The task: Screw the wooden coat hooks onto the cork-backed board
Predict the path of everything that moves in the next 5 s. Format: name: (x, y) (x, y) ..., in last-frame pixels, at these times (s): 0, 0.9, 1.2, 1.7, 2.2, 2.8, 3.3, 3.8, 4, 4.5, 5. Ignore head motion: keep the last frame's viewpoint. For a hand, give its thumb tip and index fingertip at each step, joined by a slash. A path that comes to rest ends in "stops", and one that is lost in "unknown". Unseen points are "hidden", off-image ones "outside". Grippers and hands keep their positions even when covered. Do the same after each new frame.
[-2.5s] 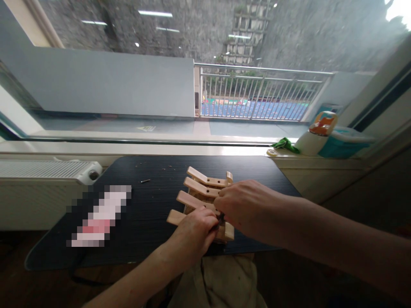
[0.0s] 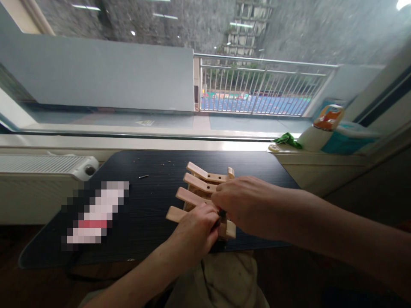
wooden coat hook: (198, 223) (198, 222) (198, 221) (198, 188) (198, 188) (199, 190) stops
black-handled screwdriver: (222, 215) (217, 218) (219, 216) (213, 174) (210, 175) (214, 176) (217, 177) (219, 176) (218, 178) (220, 174) (218, 171)
cork-backed board with attached hooks: (206, 200) (206, 200) (205, 200) (201, 175) stops
left hand: (218, 226)/(220, 232) (215, 237)/(225, 230) (211, 232)/(220, 229) (210, 194)/(218, 186) (213, 193)/(217, 188) (213, 192)/(220, 190) (213, 191)/(219, 189) (213, 190)/(219, 188) (213, 190)/(219, 189) (215, 190)/(219, 191) (215, 189)/(216, 193)
right hand: (229, 214)/(228, 218) (223, 214)/(224, 215) (224, 210)/(226, 214) (216, 173)/(220, 176) (216, 176)/(218, 179) (221, 179)/(219, 179) (222, 180)/(221, 182) (223, 179)/(221, 177) (223, 177)/(221, 179) (222, 177)/(220, 175) (219, 170)/(221, 172)

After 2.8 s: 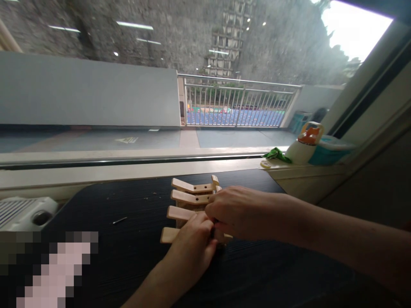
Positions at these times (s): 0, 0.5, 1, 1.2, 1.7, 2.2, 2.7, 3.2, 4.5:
black-handled screwdriver: (215, 224) (219, 224) (221, 221) (220, 226) (222, 220) (218, 214) (220, 219) (220, 220) (217, 229)
right hand: (223, 228)/(221, 227) (226, 229)/(223, 230) (226, 227)/(223, 222) (227, 224)/(224, 226) (225, 226)/(222, 219) (219, 213)/(222, 215) (227, 218)/(225, 222) (226, 215)/(225, 221) (222, 224)/(222, 231)

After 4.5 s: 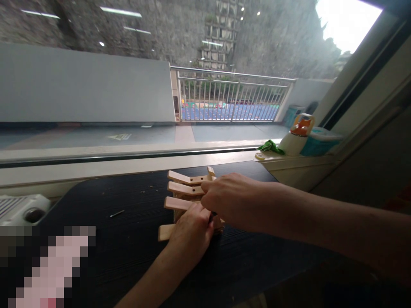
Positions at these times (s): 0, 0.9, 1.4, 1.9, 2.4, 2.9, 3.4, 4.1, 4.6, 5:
black-handled screwdriver: (213, 214) (213, 204) (216, 205) (214, 208) (213, 208) (208, 215) (209, 213) (208, 219) (212, 212) (218, 205)
right hand: (217, 210)/(217, 215) (216, 205)/(217, 207) (220, 205)/(220, 207) (218, 212)/(218, 210) (217, 211)/(219, 211) (213, 215)/(216, 217) (218, 215)/(215, 216) (214, 216)/(217, 222) (221, 215)/(216, 213) (217, 209)/(216, 209)

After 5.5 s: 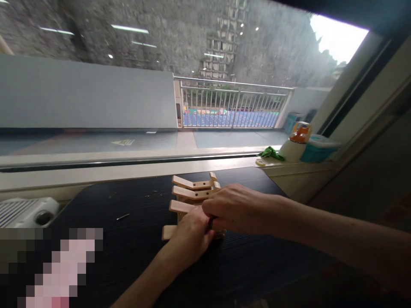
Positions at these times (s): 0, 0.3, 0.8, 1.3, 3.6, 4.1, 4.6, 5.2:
wooden coat hook: (195, 230) (196, 228) (216, 223) (218, 263) hidden hidden (204, 226) (206, 228)
black-handled screwdriver: (212, 219) (215, 217) (261, 224) (254, 236) hidden hidden (239, 235) (239, 235)
metal screw: hidden hidden hidden hidden hidden hidden (175, 221) (189, 219)
left hand: (214, 229)/(220, 219) (211, 227)/(216, 230) (214, 221)/(216, 226) (215, 229)/(219, 231) unknown
right hand: (216, 221)/(218, 222) (216, 225)/(219, 224) (260, 228)/(253, 226) (255, 242)/(246, 234) unknown

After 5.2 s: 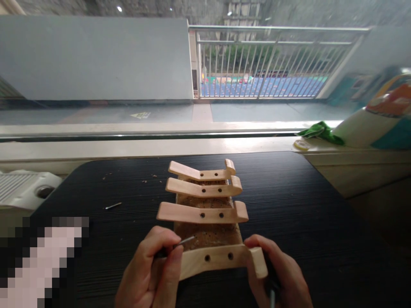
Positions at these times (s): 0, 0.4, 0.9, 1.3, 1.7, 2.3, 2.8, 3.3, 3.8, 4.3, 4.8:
wooden coat hook: (212, 259) (210, 272) (207, 289) (205, 281) (206, 255) (206, 248) (205, 249) (204, 244) (200, 240) (199, 242) (199, 247)
black-handled screwdriver: (271, 284) (272, 293) (274, 306) outside (269, 277) (268, 264) (255, 258) (247, 250) (246, 249) (245, 247) (273, 278)
metal screw: (185, 240) (181, 249) (177, 259) (172, 251) (174, 229) (174, 220) (177, 220) hidden hidden hidden hidden

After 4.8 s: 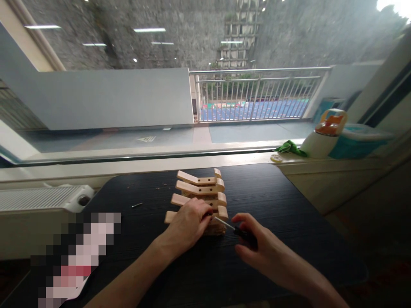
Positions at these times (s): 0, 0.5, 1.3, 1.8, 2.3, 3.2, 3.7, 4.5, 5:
black-handled screwdriver: (238, 232) (223, 202) (211, 207) (208, 208) (206, 211) (207, 200) (208, 204) (215, 200) (212, 201)
right hand: (239, 243)/(231, 224) (234, 208)/(225, 215) (213, 210)/(214, 215) (210, 210)/(211, 213) (208, 209)/(208, 211) (210, 201)/(212, 204) (213, 201)/(213, 206) (220, 203)/(220, 206) (217, 202)/(219, 205)

